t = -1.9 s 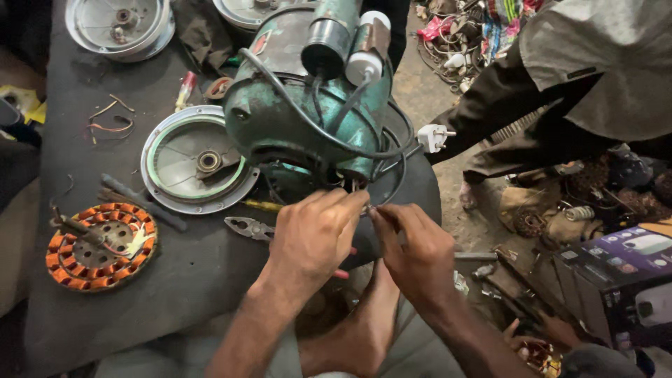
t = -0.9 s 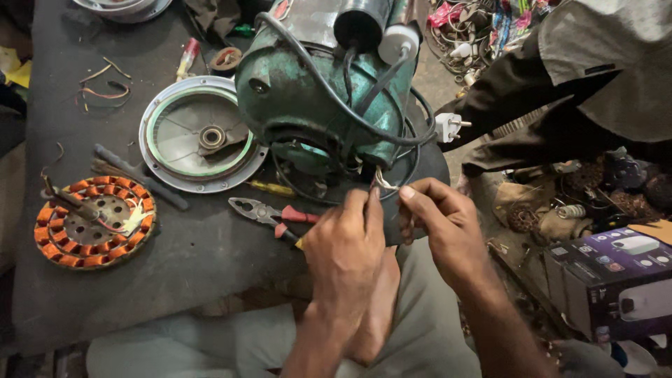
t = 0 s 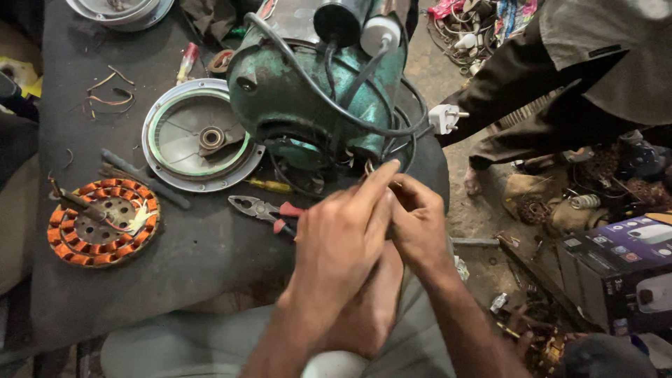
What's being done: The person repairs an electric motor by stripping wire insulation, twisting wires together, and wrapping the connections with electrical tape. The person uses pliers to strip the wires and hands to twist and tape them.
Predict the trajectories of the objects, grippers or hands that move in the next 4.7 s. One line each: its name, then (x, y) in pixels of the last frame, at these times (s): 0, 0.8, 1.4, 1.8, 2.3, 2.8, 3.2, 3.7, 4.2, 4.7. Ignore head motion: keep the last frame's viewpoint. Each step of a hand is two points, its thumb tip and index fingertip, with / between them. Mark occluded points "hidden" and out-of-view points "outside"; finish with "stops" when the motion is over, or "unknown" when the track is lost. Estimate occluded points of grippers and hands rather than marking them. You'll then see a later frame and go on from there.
bunch of white motor lead wires: (371, 168) (368, 176) (360, 175) (372, 174) (378, 175) (385, 167) (379, 168) (368, 168) (368, 165) (371, 174)
left hand: (388, 197)/(391, 166) (342, 182)/(344, 170) (367, 194)/(373, 186) (367, 194)/(369, 186) (375, 185)/(375, 174) (375, 185)/(371, 178) (369, 200)/(369, 180) (364, 191)/(368, 183) (361, 192)/(377, 171) (376, 198)/(369, 177)
right hand: (380, 188)/(374, 181) (375, 191)/(371, 192) (378, 203)/(376, 190) (372, 198)/(383, 177) (391, 188)/(384, 173) (394, 184)/(398, 166) (393, 181)/(396, 165) (394, 182)/(389, 184) (399, 194)/(403, 169) (389, 187)/(391, 181)

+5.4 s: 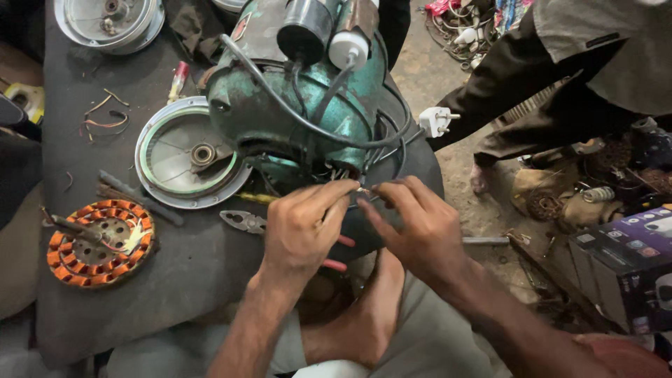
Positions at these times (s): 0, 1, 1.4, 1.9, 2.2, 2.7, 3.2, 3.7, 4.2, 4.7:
red-handled pliers: (264, 228) (264, 228) (264, 228) (264, 228) (264, 228) (264, 228) (264, 228) (264, 228) (255, 240) (419, 354)
right hand: (369, 204)/(380, 189) (365, 202)/(368, 196) (384, 204)/(379, 202) (369, 204)/(366, 206) (368, 211)/(365, 208) (358, 205)/(364, 201) (368, 212)/(376, 199) (357, 209)/(359, 199) (318, 266)/(314, 239) (418, 363)/(424, 350)

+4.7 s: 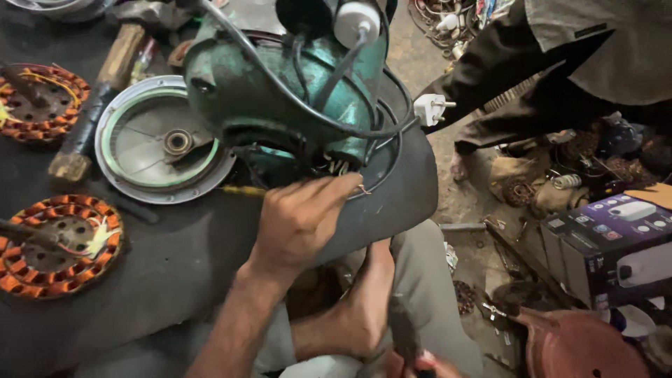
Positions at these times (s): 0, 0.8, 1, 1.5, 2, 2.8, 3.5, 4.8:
red-handled pliers: (407, 344) (437, 211) (436, 209) (430, 233) (432, 217) (381, 235) (378, 232) (384, 234)
left hand: (339, 199)/(354, 178) (351, 196)/(361, 175) (353, 194)/(359, 175) (342, 196)/(361, 176) (342, 198)/(359, 177) (349, 198)/(359, 174) (359, 196)/(360, 179) (367, 196)/(368, 176)
right hand: (403, 353)/(408, 340) (455, 242)/(444, 209) (455, 231)/(443, 206) (446, 277)/(426, 252) (453, 259)/(439, 215) (380, 280)/(368, 267) (364, 266)/(356, 244) (384, 269)/(363, 252)

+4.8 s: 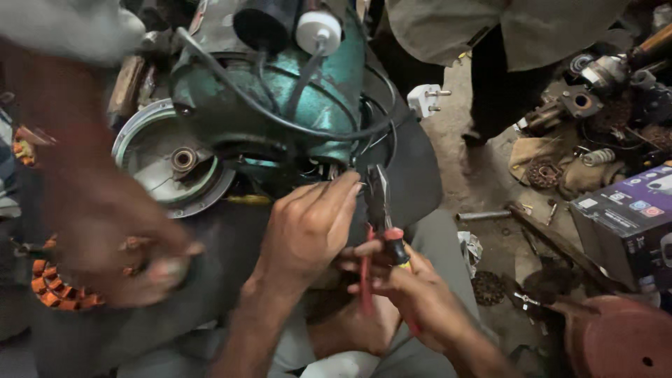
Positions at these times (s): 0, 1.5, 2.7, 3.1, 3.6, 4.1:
red-handled pliers: (382, 231) (404, 252) (407, 213) (409, 219) (412, 220) (424, 277)
bunch of white motor lead wires: (335, 172) (333, 164) (329, 170) (325, 169) (322, 167) (328, 172)
left hand: (354, 195)/(353, 174) (337, 196)/(353, 171) (330, 185)/(316, 177) (328, 193)/(337, 171) (324, 195)/(336, 171) (329, 203)/(338, 173)
right hand: (386, 267)/(365, 250) (438, 291)/(435, 296) (433, 259)/(420, 207) (443, 257)/(425, 209) (444, 262)/(440, 249) (459, 321)/(437, 311)

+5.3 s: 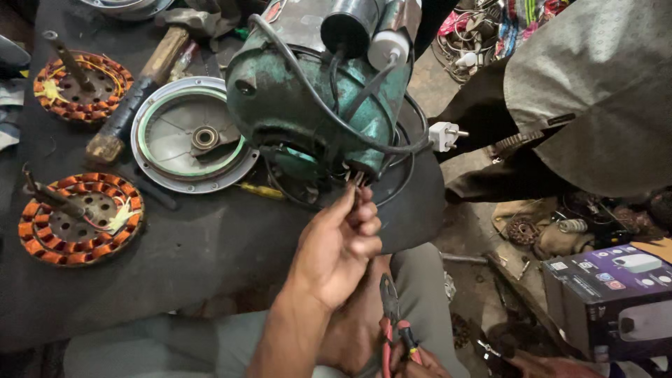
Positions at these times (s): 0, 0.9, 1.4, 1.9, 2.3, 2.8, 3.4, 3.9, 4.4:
red-handled pliers: (395, 321) (391, 320) (392, 320) (388, 320) (321, 303) (264, 226) stops
thin black capacitor wire: (336, 147) (336, 147) (336, 147) (336, 147) (329, 165) (334, 183) (335, 197) (324, 189) (329, 175)
left hand: (347, 186)/(365, 195) (367, 207)/(357, 186) (343, 207)/(334, 191) (348, 196)/(349, 191) (339, 198)/(310, 183) (339, 228)/(340, 243) (324, 262)/(326, 257) (357, 204)/(344, 191) (345, 212)/(348, 205)
right hand: (407, 363)/(387, 332) (401, 373)/(386, 359) (404, 373)/(382, 348) (400, 372)/(386, 331) (345, 332)/(333, 301) (350, 211)/(361, 199) (352, 191)/(354, 188) (380, 213)/(374, 210) (368, 212)/(367, 199)

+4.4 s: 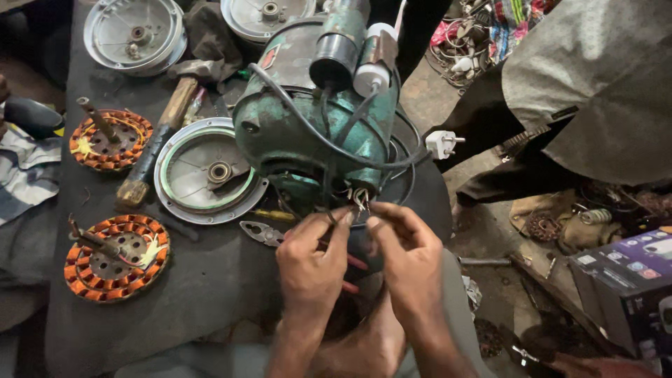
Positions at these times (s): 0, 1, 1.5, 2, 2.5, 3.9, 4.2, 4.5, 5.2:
bunch of white motor lead wires: (360, 200) (354, 204) (344, 210) (346, 191) (339, 184) (367, 208) stops
thin black capacitor wire: (330, 192) (326, 193) (341, 190) (360, 176) hidden hidden hidden hidden hidden
roll of black electrical tape: hidden hidden hidden hidden hidden outside (461, 313) (407, 366) outside
left hand: (350, 224)/(352, 217) (349, 218)/(356, 210) (361, 229)/(365, 217) (368, 210)/(373, 206) (372, 198)/(363, 197) (425, 286)/(407, 265) (490, 374)/(456, 318) outside/(402, 358) outside
right hand: (372, 221)/(370, 208) (367, 220)/(369, 227) (391, 236)/(394, 240) (410, 236)/(398, 234) (389, 228)/(385, 223) outside (498, 347)/(492, 300) outside/(432, 331) (459, 298)/(464, 290)

